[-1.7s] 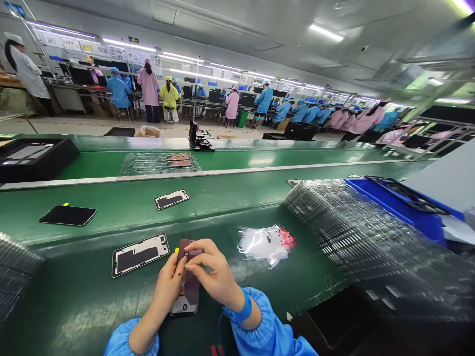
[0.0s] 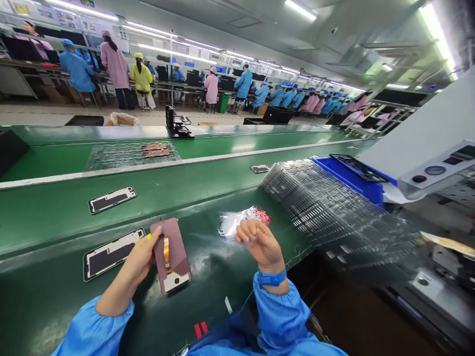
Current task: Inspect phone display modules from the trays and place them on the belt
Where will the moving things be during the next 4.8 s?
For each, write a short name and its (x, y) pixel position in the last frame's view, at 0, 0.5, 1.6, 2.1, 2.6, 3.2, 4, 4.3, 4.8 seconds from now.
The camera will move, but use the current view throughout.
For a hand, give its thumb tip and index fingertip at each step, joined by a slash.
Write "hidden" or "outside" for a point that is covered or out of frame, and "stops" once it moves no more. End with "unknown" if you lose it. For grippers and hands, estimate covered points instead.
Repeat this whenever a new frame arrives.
phone display module with copper back: (171, 255) (170, 251) (181, 236) (191, 230) (188, 232) (172, 244) (163, 260) (152, 266) (150, 267)
white and black phone frame: (112, 200) (112, 200) (112, 200) (50, 215) (43, 223) (119, 277) (112, 273) (103, 267) (95, 270)
left hand: (167, 229)/(167, 239) (169, 230)/(165, 240) (167, 216)/(172, 222) (54, 209)/(33, 213) (34, 224)/(10, 220) (117, 282)/(126, 235) (128, 286)/(133, 238) (140, 287)/(138, 238) (141, 289)/(139, 239)
right hand: (257, 227)/(252, 239) (189, 262)/(190, 268) (198, 220)/(168, 242) (196, 217)/(180, 222) (196, 217)/(175, 225) (170, 271)/(168, 234) (163, 286)/(157, 252) (155, 297)/(151, 257) (153, 299)/(149, 259)

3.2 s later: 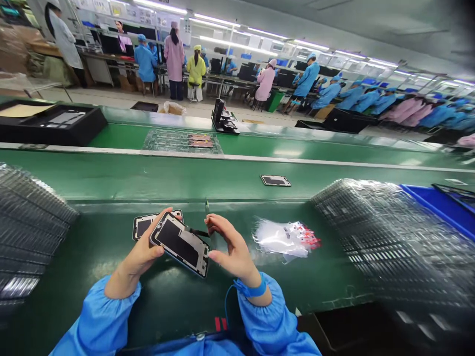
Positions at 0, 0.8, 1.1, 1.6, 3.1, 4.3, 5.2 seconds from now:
phone display module with copper back: (212, 229) (200, 241) (189, 243) (188, 244) (188, 246) (186, 246) (190, 239)
white and black phone frame: (180, 244) (176, 239) (170, 231) (165, 231) (161, 232) (174, 230) (193, 227)
left hand: (163, 247)/(170, 208) (170, 253)/(175, 212) (179, 258)/(179, 214) (180, 260)/(180, 215) (182, 262)/(182, 215) (182, 267)/(182, 217) (177, 228)/(182, 232)
right hand: (208, 254)/(209, 219) (197, 264)/(195, 232) (189, 271)/(189, 235) (187, 272)/(187, 235) (187, 274)/(187, 237) (186, 275)/(187, 237) (190, 256)/(196, 226)

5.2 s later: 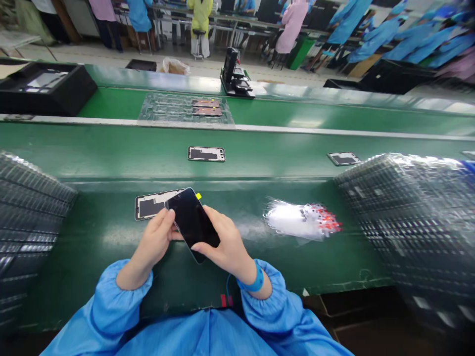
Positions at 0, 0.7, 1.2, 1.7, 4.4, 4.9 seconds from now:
phone display module with copper back: (193, 223) (191, 200) (191, 200) hidden (15, 180) (15, 180)
white and black phone frame: (191, 224) (191, 202) (191, 202) hidden hidden hidden
left hand: (177, 213)/(184, 216) (187, 233)/(185, 236) (189, 226)/(189, 230) unknown
right hand: (193, 243)/(200, 209) (205, 230)/(199, 219) (211, 220)/(201, 217) (200, 215)/(197, 212) unknown

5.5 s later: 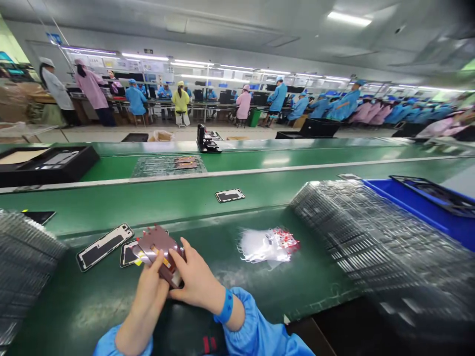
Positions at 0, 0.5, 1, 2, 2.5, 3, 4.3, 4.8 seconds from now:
white and black phone frame: (230, 196) (230, 196) (230, 196) (230, 196) (230, 196) (230, 196) (165, 199) (151, 214)
phone display module with copper back: (163, 252) (188, 258) (207, 247) (184, 271) (184, 272) (178, 255) (220, 235) (221, 233)
phone display module with copper back: (160, 257) (187, 260) (192, 280) (183, 297) stops
phone display module with copper back: (157, 260) (183, 262) (190, 285) (187, 324) stops
left hand: (166, 251)/(163, 241) (185, 265)/(183, 259) (183, 271)/(170, 275) (189, 253)/(190, 255) (191, 260)/(187, 258) (172, 237)/(175, 240) (165, 199)/(159, 196) (140, 217)/(136, 203)
right hand: (166, 302)/(167, 253) (186, 284)/(195, 254) (210, 240)/(213, 246) (190, 243)/(189, 245) (184, 261)/(182, 262) (207, 272)/(200, 270) (230, 219)/(207, 225) (231, 219)/(212, 218)

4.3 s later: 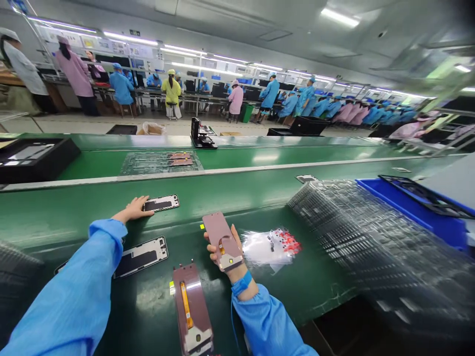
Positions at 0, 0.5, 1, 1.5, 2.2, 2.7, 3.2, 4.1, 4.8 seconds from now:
white and black phone frame: (161, 204) (147, 226) (163, 294) (151, 291) (137, 286) (138, 285) (140, 286) (164, 278) (165, 257)
phone display module with copper back: (222, 240) (227, 246) (152, 277) (156, 290) (147, 289) (149, 288) (154, 285) (166, 275) (164, 257)
left hand: (159, 201)/(153, 197) (132, 226)/(127, 208) (149, 298)/(166, 247) (156, 305)/(169, 249) (163, 313)/(170, 253) (166, 309)/(172, 252) (166, 317)/(171, 253) (156, 266)/(168, 254) (180, 291)/(168, 308)
right hand: (232, 222)/(208, 229) (237, 225)/(215, 223) (191, 296)/(192, 250) (181, 314)/(179, 269) (174, 320)/(173, 278) (173, 322)/(173, 279) (172, 325)/(170, 284) (171, 315)/(178, 261) (198, 272)/(188, 266)

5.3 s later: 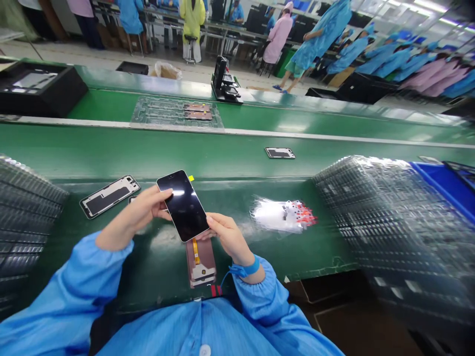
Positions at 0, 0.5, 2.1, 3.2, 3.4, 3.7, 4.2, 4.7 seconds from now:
white and black phone frame: (183, 207) (150, 153) (97, 147) stops
white and black phone frame: (280, 152) (280, 152) (280, 152) (280, 152) (280, 152) (280, 152) (230, 138) (197, 136)
phone display module with copper back: (183, 205) (150, 152) (97, 146) stops
phone display module with copper back: (200, 260) (199, 246) (191, 246) (191, 196) (197, 187) (225, 185) (256, 190) (254, 193)
clear protective film: hidden (199, 244) (193, 243) (245, 236) (280, 211) (271, 206) hidden hidden
left hand: (176, 194)/(178, 194) (147, 137)/(136, 126) unknown
right hand: (209, 212)/(195, 214) (195, 249)/(212, 242) (207, 220)/(201, 223) (298, 227)/(292, 229) (315, 207)/(310, 211) (285, 194)/(281, 198) (272, 185)/(241, 185) (267, 185)/(240, 187)

